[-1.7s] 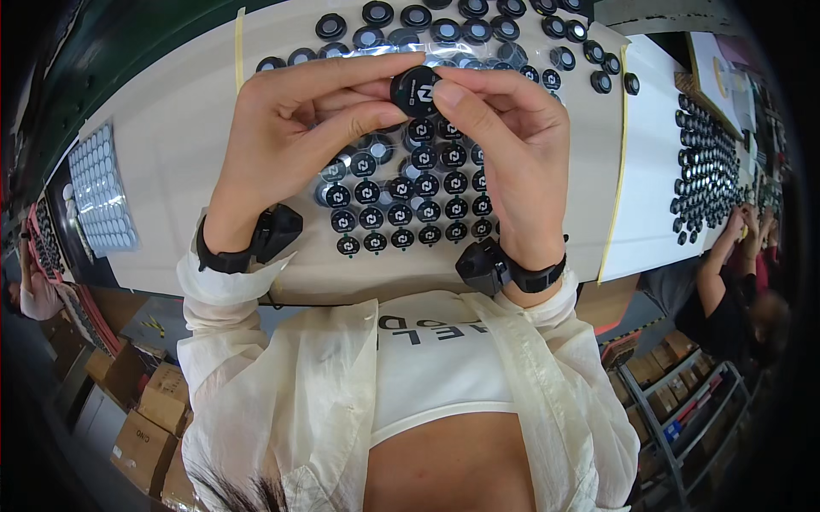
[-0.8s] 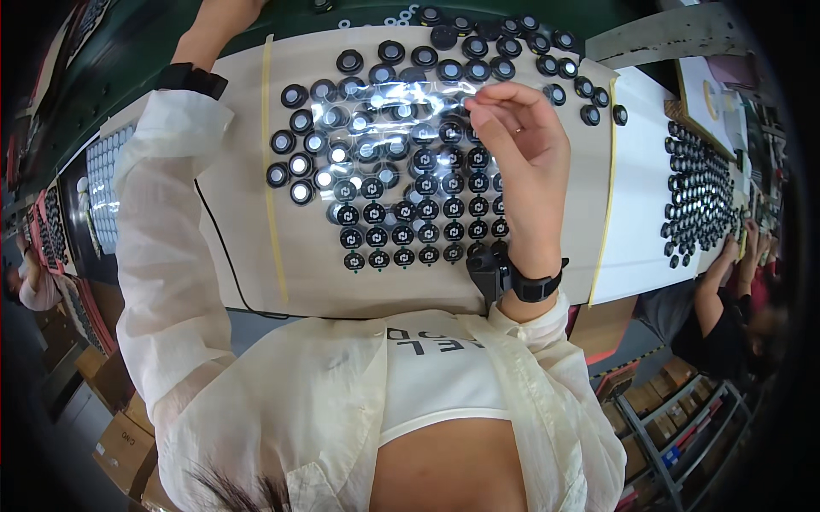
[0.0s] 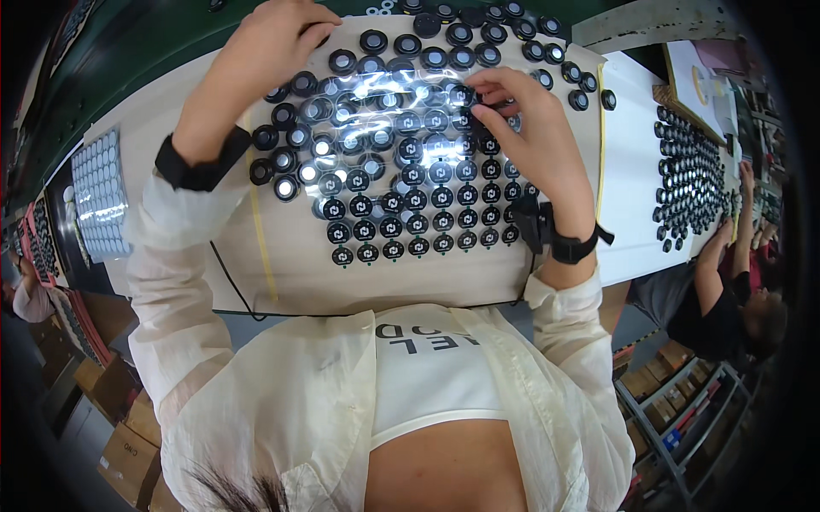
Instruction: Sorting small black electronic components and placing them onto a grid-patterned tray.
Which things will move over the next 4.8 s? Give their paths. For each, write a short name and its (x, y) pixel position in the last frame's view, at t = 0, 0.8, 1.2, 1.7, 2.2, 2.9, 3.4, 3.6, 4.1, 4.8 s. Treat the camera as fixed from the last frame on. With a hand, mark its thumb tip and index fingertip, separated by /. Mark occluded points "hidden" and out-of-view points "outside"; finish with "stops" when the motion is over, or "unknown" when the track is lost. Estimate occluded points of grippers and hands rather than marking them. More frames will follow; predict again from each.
round black logo label: hidden (455, 99) (499, 139) (446, 139) (432, 140) (421, 137) (417, 137) (416, 139) hidden hidden
left hand: (334, 39)/(342, 28) (413, 120)/(436, 84) (414, 116)/(441, 81) (385, 136)/(415, 100) (399, 162)/(407, 97) (389, 162)/(403, 106) (392, 165)/(408, 109) (396, 167)/(413, 112) (318, 26)/(328, 5) (324, 58)/(349, 29)
right hand: (479, 108)/(478, 78) (472, 103)/(473, 92) (512, 145)/(523, 136) (461, 144)/(461, 125) (444, 143)/(451, 123) (439, 142)/(440, 127) (434, 141)/(434, 130) (427, 140)/(429, 133) (428, 120)/(437, 116) (468, 129)/(466, 107)

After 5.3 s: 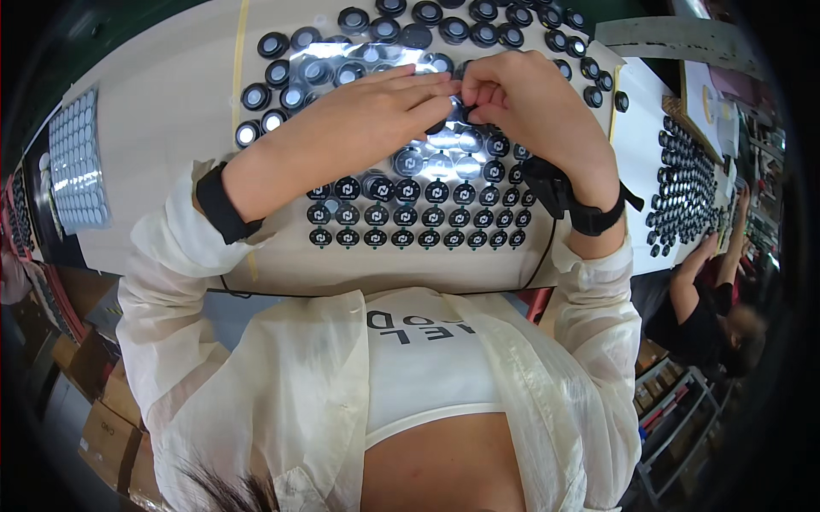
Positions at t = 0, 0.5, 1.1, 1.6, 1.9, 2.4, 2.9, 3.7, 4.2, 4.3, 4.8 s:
round black component: hidden hidden hidden hidden hidden hidden hidden hidden outside outside (447, 106)
round black logo label: (471, 115) (544, 140) (453, 129) (446, 131) (442, 128) (438, 120) hidden hidden hidden hidden hidden
round black logo label: hidden hidden hidden hidden hidden hidden (464, 137) (486, 212) (507, 116) (505, 106) (468, 116)
left hand: (421, 131)/(441, 102) (418, 126)/(450, 101) (413, 140)/(439, 81) (400, 141)/(434, 93) (398, 140)/(434, 99) (409, 131)/(441, 91) outside (409, 136)/(454, 90) outside outside (422, 131)/(435, 75)
right hand: (481, 111)/(478, 96) (543, 154)/(556, 144) (473, 135)/(480, 120) (465, 134)/(464, 118) (461, 129)/(458, 111) (446, 123)/(458, 116) (480, 141)/(485, 114) (510, 204)/(511, 197) (512, 133)/(526, 106) (512, 120)/(523, 99) (482, 125)/(498, 110)

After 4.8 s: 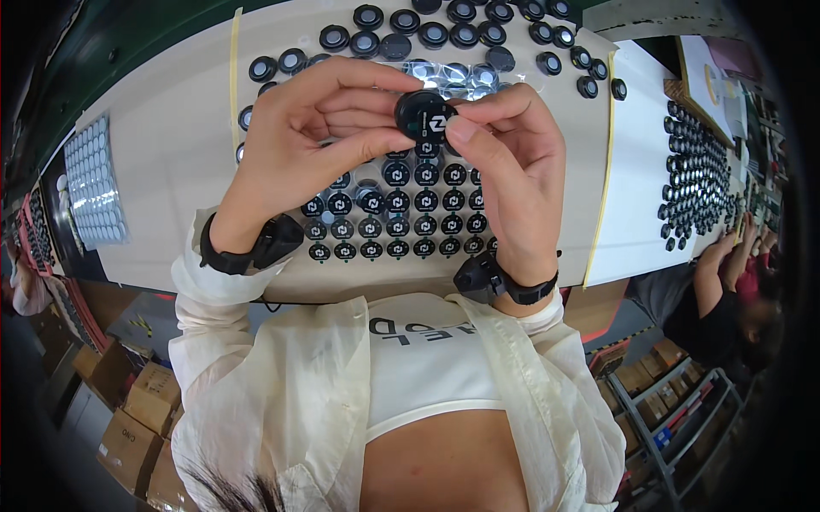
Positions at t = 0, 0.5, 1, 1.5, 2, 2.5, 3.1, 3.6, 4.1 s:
round black component: (420, 115) (428, 116) (427, 111) (375, 7) hidden hidden hidden hidden hidden
round black logo label: hidden hidden hidden hidden hidden hidden (486, 101) (528, 131) (467, 141)
left hand: (399, 142)/(406, 86) (402, 140)/(405, 80) (407, 135)/(412, 82) (375, 19)/outside outside (442, 92)/(468, 65) (440, 121)/(466, 83) (436, 113)/(467, 77) (422, 149)/(446, 93)
right hand: (453, 130)/(469, 113) (455, 129)/(467, 115) (448, 123)/(454, 104) (460, 97)/(458, 82) (529, 127)/(531, 106) (496, 109)/(495, 84) (496, 96)/(494, 83) (548, 139)/(550, 130) (483, 149)/(491, 124)

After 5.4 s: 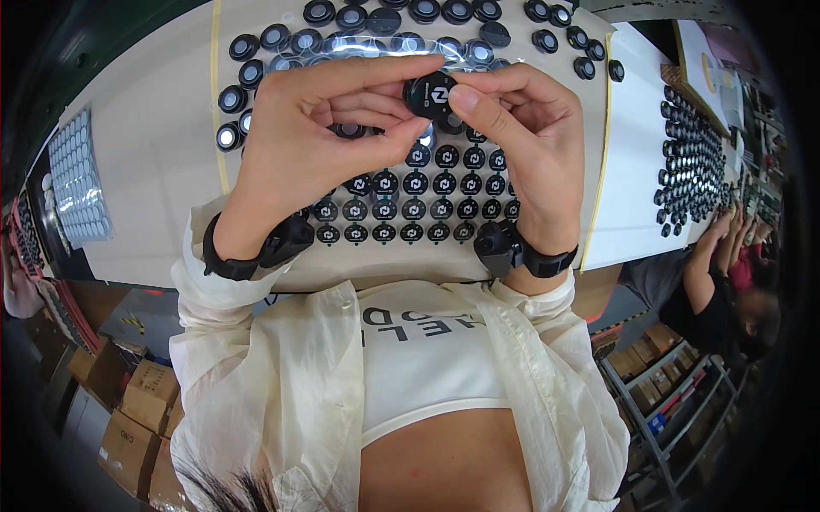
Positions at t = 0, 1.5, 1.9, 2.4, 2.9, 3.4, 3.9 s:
round black component: hidden hidden hidden hidden hidden outside (400, 21)
round black logo label: hidden hidden hidden hidden (581, 145) (511, 117) (477, 77)
left hand: (415, 132)/(429, 59) outside (448, 89)/(480, 49) (452, 113)/(487, 60) (455, 115)/(483, 61) outside (378, 47)/outside
right hand: (457, 97)/(455, 78) (502, 79)/(507, 43) (511, 87)/(508, 73) (516, 112)/(521, 99) (595, 165)/(613, 153) (528, 126)/(537, 112) (496, 80)/(487, 74)

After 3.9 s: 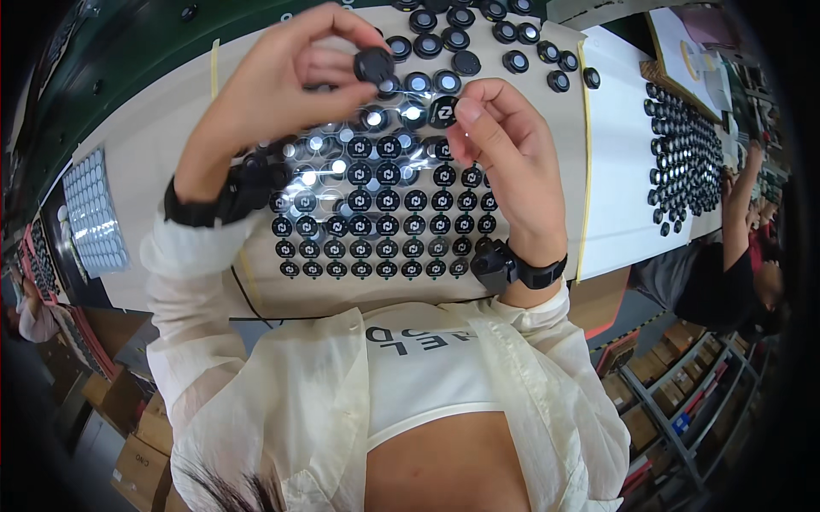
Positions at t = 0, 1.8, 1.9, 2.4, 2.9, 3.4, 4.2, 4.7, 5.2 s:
round black component: (374, 65) (401, 85) (376, 58) hidden hidden hidden hidden hidden hidden
round black component: hidden hidden hidden hidden hidden hidden (432, 120) (404, 126) (377, 135)
round black component: hidden hidden hidden hidden hidden hidden (366, 134) (353, 147) (341, 160)
round black logo label: (443, 111) (404, 84) (404, 84) hidden hidden hidden hidden hidden hidden
round black logo label: hidden hidden hidden (497, 136) (497, 136) (501, 151) (499, 146) (418, 139) (409, 146)
left hand: (358, 92)/(378, 42) (377, 82)/(395, 50) (371, 62)/(390, 34) (357, 28)/(390, 11) (451, 178)/(476, 153) (449, 177)/(470, 155) (410, 148)/(436, 106) (385, 155)/(399, 93) (392, 169)/(396, 103)
right hand: (459, 112)/(453, 106) (423, 101)/(426, 91) (426, 99)/(427, 87) (517, 132)/(513, 111) (504, 140)/(503, 122) (507, 143)/(510, 134) (514, 155)/(525, 121) (443, 141)/(444, 114) (432, 149)/(432, 126)

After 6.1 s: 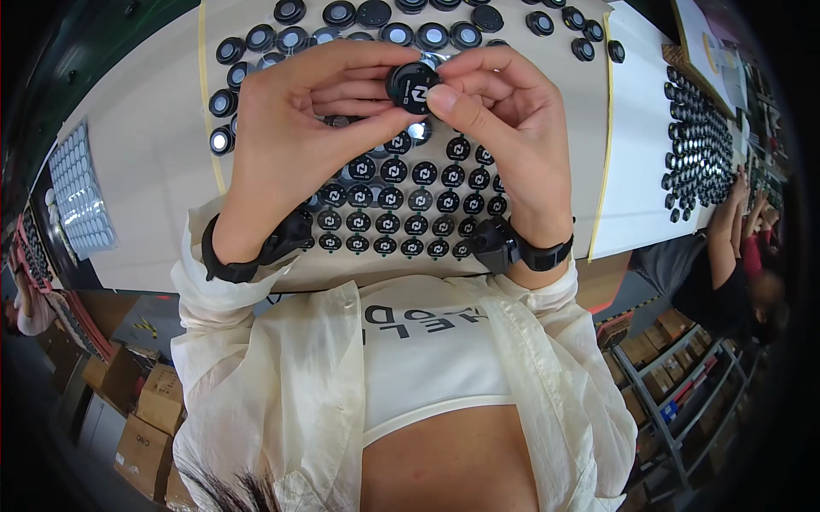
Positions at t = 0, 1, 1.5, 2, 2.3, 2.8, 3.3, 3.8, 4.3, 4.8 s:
round black component: (373, 13) (373, 13) (373, 13) (373, 13) (373, 13) (373, 13) (373, 15) (399, 32) (426, 73) (431, 79)
round black logo label: (493, 113) (493, 113) (493, 113) (493, 113) (490, 132) (604, 123) (463, 67) (479, 69) (442, 84) (440, 84)
left hand: (405, 119)/(407, 53) (403, 125)/(406, 59) (306, 5)/outside (392, 31)/(437, 3) (439, 146)/(480, 90) (434, 142)/(484, 85) (369, 26)/outside (406, 48)/(427, 4) (406, 111)/(417, 41) (412, 115)/(425, 48)
right hand: (431, 98)/(437, 73) (422, 93)/(424, 78) (447, 80)/(453, 63) (506, 123)/(514, 104) (504, 129)/(506, 111) (612, 136)/(623, 119) (475, 93)/(483, 63) (488, 79)/(488, 57) (459, 86)/(462, 67) (458, 86)/(456, 68)

